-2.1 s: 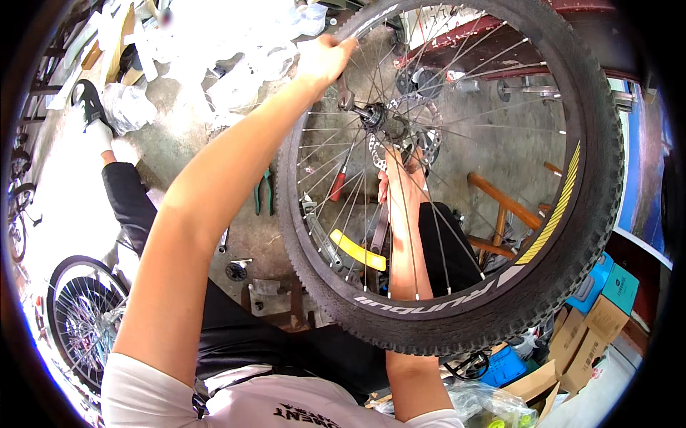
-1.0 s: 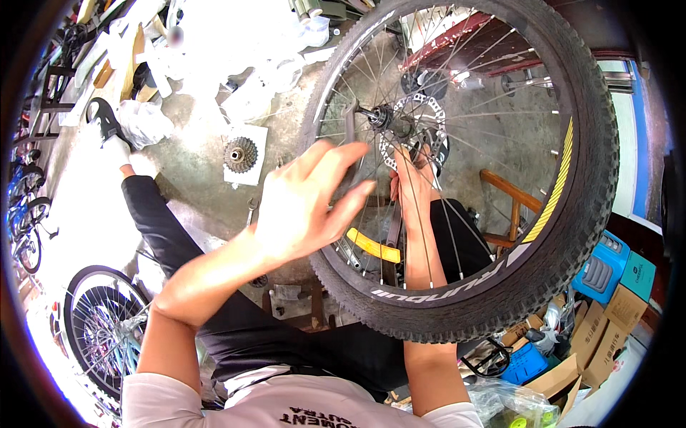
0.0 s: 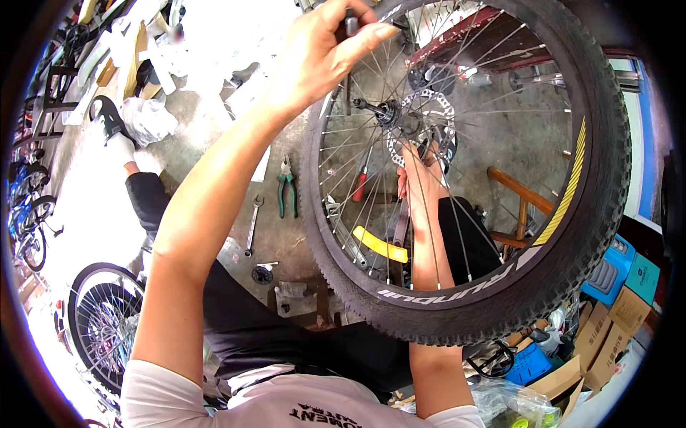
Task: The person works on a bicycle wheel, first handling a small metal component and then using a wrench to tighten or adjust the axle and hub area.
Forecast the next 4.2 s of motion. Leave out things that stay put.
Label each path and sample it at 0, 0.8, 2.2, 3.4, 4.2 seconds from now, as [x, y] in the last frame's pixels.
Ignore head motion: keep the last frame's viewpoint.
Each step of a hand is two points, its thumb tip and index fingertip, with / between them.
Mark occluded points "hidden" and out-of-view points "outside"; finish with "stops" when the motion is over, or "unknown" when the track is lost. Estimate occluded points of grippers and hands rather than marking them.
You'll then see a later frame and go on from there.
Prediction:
bicycle wheel with knobby tire: [456, 158] [443, 153] [445, 151] [393, 114] [399, 114]
dark open-end wrench: [349, 59] [342, 64] [330, 149] [279, 224] [284, 207]
long-handled steel wrench: [402, 217] [390, 214] [395, 208] [369, 176] [372, 177]
left hand: [388, 33]/[368, 26] [383, 25]/[363, 17] [327, 197]/[319, 156] [297, 251]/[301, 255] [292, 239]/[293, 243]
right hand: [410, 150]/[409, 164] [403, 150]/[400, 161] [398, 148]/[391, 153] [400, 125]/[392, 119] [375, 121]/[397, 113]

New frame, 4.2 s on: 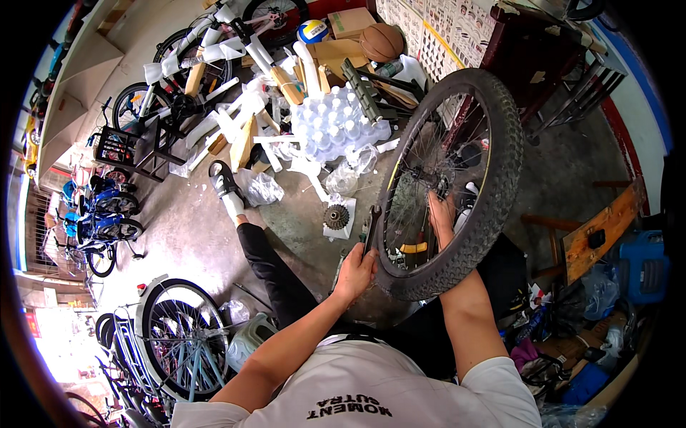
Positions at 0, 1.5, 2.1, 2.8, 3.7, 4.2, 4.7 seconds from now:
bicycle wheel with knobby tire: [446, 184] [458, 193] [457, 193] [496, 198] [467, 214] [468, 220] [464, 218]
dark open-end wrench: [370, 232] [388, 186] [411, 179] [392, 193] [397, 254] [375, 227] [377, 180]
long-handled steel wrench: [432, 233] [439, 241] [439, 242] [470, 252] [445, 263] [442, 270] [440, 269]
left hand: [374, 252]/[374, 258] [386, 193]/[382, 187] [415, 184]/[409, 168] [388, 192]/[385, 192] [402, 254]/[399, 253] [382, 227]/[377, 226] [373, 194]/[380, 200]
right hand: [429, 191]/[446, 184] [438, 203]/[438, 207] [438, 202]/[438, 205] [458, 209]/[455, 216] [448, 221]/[450, 219] [453, 226]/[449, 225] [441, 221]/[459, 220]

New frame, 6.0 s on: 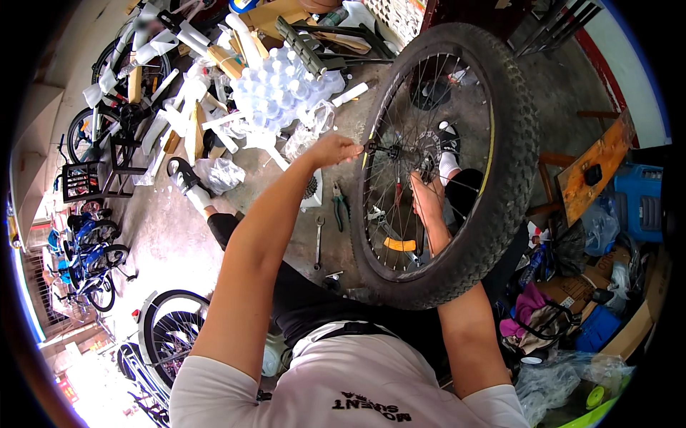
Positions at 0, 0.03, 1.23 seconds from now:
dark open-end wrench: [357, 149] [357, 153] [366, 132]
left hand: [363, 151]/[354, 153] [366, 155]/[356, 160] [365, 143]/[357, 128]

